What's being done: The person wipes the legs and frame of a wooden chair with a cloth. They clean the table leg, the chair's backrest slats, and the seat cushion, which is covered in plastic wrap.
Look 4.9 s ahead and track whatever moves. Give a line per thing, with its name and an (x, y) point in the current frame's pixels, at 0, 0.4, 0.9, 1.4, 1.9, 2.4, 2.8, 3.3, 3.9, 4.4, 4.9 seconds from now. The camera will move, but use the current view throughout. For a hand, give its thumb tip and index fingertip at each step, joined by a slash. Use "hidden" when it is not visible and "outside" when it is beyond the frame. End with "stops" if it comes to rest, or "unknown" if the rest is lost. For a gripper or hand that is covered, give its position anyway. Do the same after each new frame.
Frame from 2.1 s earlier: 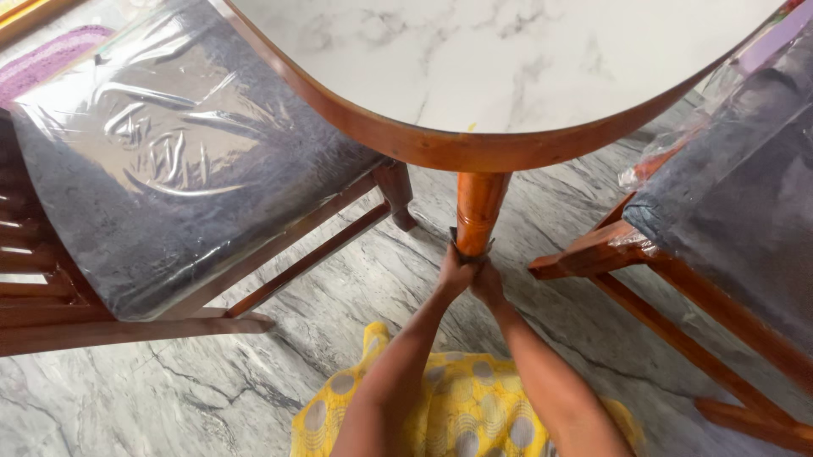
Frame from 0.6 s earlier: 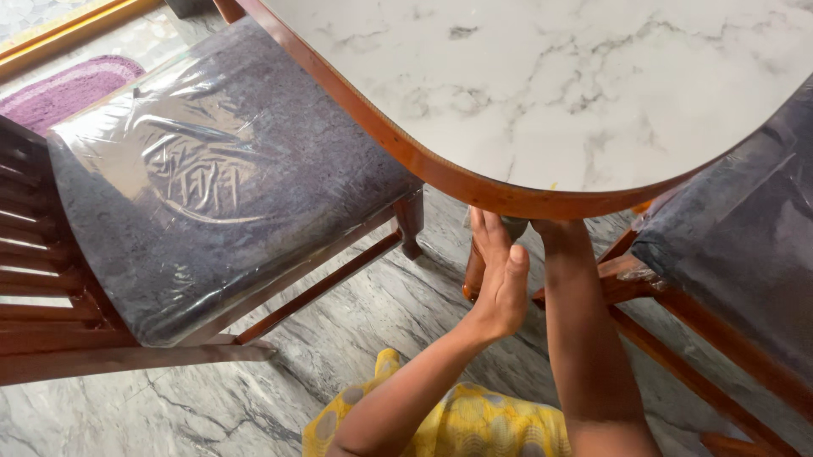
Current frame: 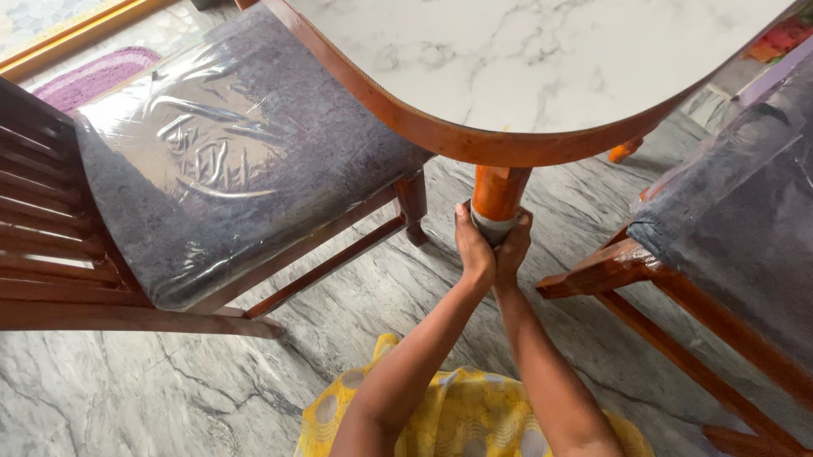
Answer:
grey cleaning cloth: (494, 228) (502, 211) (484, 266) (501, 232) (492, 249) (485, 286) (491, 263) (519, 207) (619, 249) (723, 272) outside
left hand: (458, 208)/(481, 196) (468, 188)/(488, 168) (461, 243)/(461, 244) (459, 212)/(480, 195) (464, 236)/(471, 221) (463, 265)/(473, 271) (463, 246)/(485, 244) (497, 190)/(496, 165) (566, 282)/(537, 245) (701, 297)/(715, 261) (750, 264)/(746, 221)
right hand: (525, 216)/(506, 204) (540, 201)/(514, 183) (499, 256)/(491, 253) (542, 219)/(520, 196) (510, 258)/(504, 235) (497, 279)/(494, 268) (515, 241)/(505, 229) (553, 182)/(538, 164) (649, 233)/(639, 235) (695, 242)/(717, 211) outside

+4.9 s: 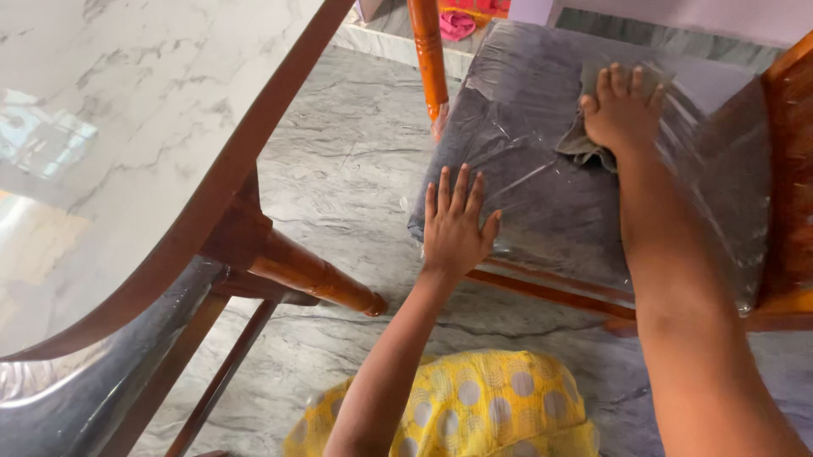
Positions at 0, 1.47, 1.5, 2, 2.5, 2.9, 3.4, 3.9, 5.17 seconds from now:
grey cleaning cloth: (607, 121) (675, 182) (675, 191) (478, 227) (580, 250) (633, 276) (413, 235) (680, 287) (612, 280)
left hand: (497, 212)/(478, 175) (491, 213)/(474, 179) (491, 213)/(474, 179) (447, 198)/(439, 165) (461, 203)/(449, 158) (540, 198)/(535, 157) (589, 228)/(593, 175) (580, 216)/(588, 170) (582, 226)/(583, 188)
right hand: (589, 95)/(606, 69) (668, 147)/(707, 127) (668, 155)/(709, 134) (454, 215)/(482, 187) (532, 237)/(561, 235) (643, 268)/(690, 285) (403, 247)/(418, 224) (631, 278)/(680, 278) (627, 279)/(629, 276)

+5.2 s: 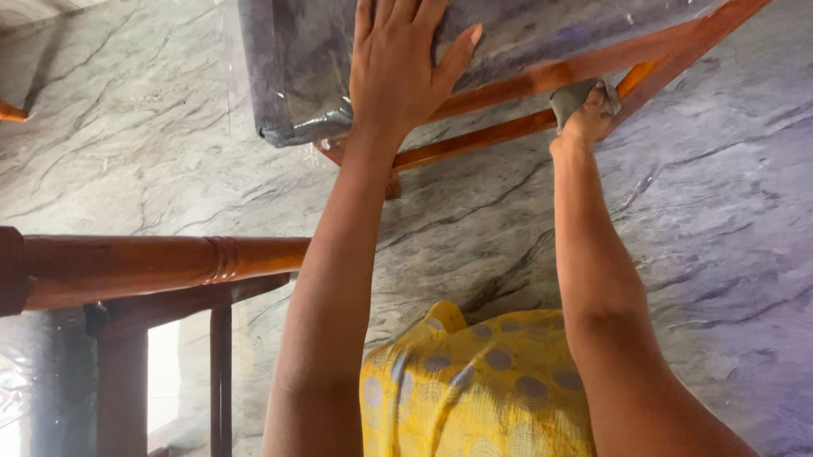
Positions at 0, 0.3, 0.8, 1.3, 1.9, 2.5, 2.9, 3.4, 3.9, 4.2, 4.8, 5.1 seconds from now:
grey cleaning cloth: (582, 99) (459, 136) (332, 169) (407, 173) (415, 193) (418, 188) (420, 184) (424, 177) (610, 75) (240, 284) (182, 262) (392, 384)
wooden slat-back chair with plastic-covered seat: (508, 44) (508, 44) (508, 44) (508, 44) (508, 44) (536, 11) outside outside (372, 38) (345, 45) (360, 44) (360, 44)
right hand: (596, 89)/(599, 85) (473, 129)/(476, 124) (341, 198)/(339, 189) (376, 209)/(386, 187) (430, 178)/(431, 173) (727, 29)/(705, 14) (659, 72)/(620, 71) (445, 170)/(450, 192) (797, 246)/(611, 109) outside/(303, 141) (241, 298)/(166, 101) outside/(315, 322)

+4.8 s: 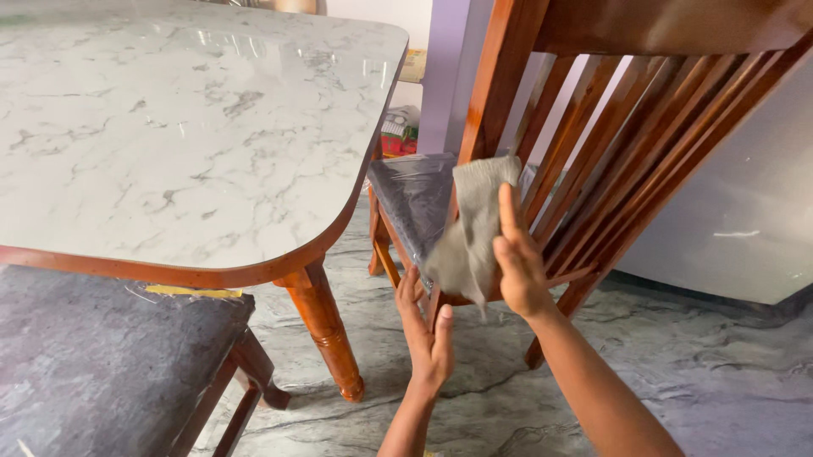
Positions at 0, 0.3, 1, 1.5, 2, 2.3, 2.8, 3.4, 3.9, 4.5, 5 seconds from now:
grey cleaning cloth: (473, 231) (515, 310) (482, 309) (511, 353) (526, 322) (529, 252) (520, 196) (505, 228) (471, 289) (566, 201) (539, 274)
left hand: (447, 304)/(416, 270) (508, 315)/(487, 295) (486, 316)/(477, 311) (484, 331)/(511, 292) (507, 298)/(516, 288) (465, 245)/(470, 228) (488, 223)/(467, 197) (484, 247)/(463, 222) (468, 297)/(454, 281) (532, 227)/(538, 199) (514, 292)/(526, 268)
right hand: (501, 242)/(502, 192) (568, 322)/(512, 261) (502, 314)/(499, 298) (524, 313)/(516, 284) (545, 312)/(541, 289) (569, 230)/(571, 219) (502, 216)/(523, 185) (491, 243)/(509, 215) (474, 301)/(487, 277) (551, 220)/(581, 193) (539, 285)/(550, 263)

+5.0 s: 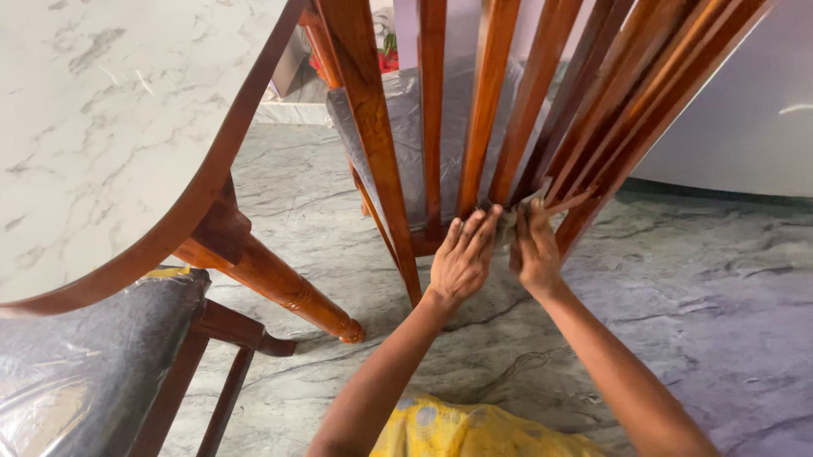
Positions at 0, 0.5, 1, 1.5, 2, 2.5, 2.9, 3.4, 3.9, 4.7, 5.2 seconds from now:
grey cleaning cloth: (511, 221) (559, 170) (639, 88) (577, 186) (445, 237) (610, 161) (595, 135) (437, 216) (433, 286) (433, 298) (437, 298)
left hand: (483, 245)/(495, 216) (527, 190)/(558, 160) (610, 155)/(634, 99) (547, 226)/(563, 193) (451, 269)/(432, 241) (569, 191)/(596, 161) (537, 191)/(553, 164) (404, 247)/(405, 225) (445, 301)/(429, 286) (444, 306)/(424, 286) (453, 301)/(429, 291)
right hand: (513, 233)/(523, 207) (569, 175)/(580, 148) (634, 108)/(663, 77) (555, 207)/(594, 174) (450, 259)/(447, 228) (595, 172)/(631, 150) (568, 151)/(607, 117) (417, 234)/(441, 203) (429, 302)/(431, 281) (422, 308)/(435, 282) (430, 310)/(441, 281)

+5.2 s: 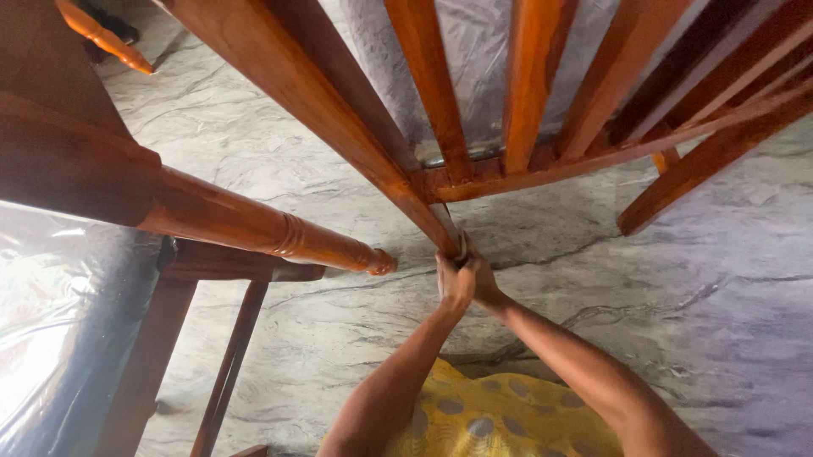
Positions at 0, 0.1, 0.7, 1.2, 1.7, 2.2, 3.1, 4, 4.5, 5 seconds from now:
grey cleaning cloth: (455, 251) (453, 235) (459, 220) (462, 228) (455, 227) (450, 220) (538, 262) (653, 217) (686, 200) (660, 223)
wooden slat-back chair with plastic-covered seat: (540, 83) (540, 83) (540, 83) (540, 83) (540, 83) (568, 26) outside stops
left hand: (474, 258)/(445, 244) (472, 250)/(439, 232) (476, 224)/(438, 203) (456, 218)/(428, 212) (449, 216)/(414, 212) (450, 212)/(420, 206) (543, 227)/(544, 184) (646, 221)/(634, 218) (627, 202)/(616, 184) (646, 224)/(639, 209)
right hand: (447, 263)/(461, 230) (442, 254)/(453, 219) (462, 249)/(460, 209) (644, 161)/(631, 170) (799, 92)/(752, 81) (674, 107)/(705, 101) (624, 248)/(627, 222) (682, 267)/(698, 221) (732, 212)/(777, 173) (724, 222)/(740, 210)

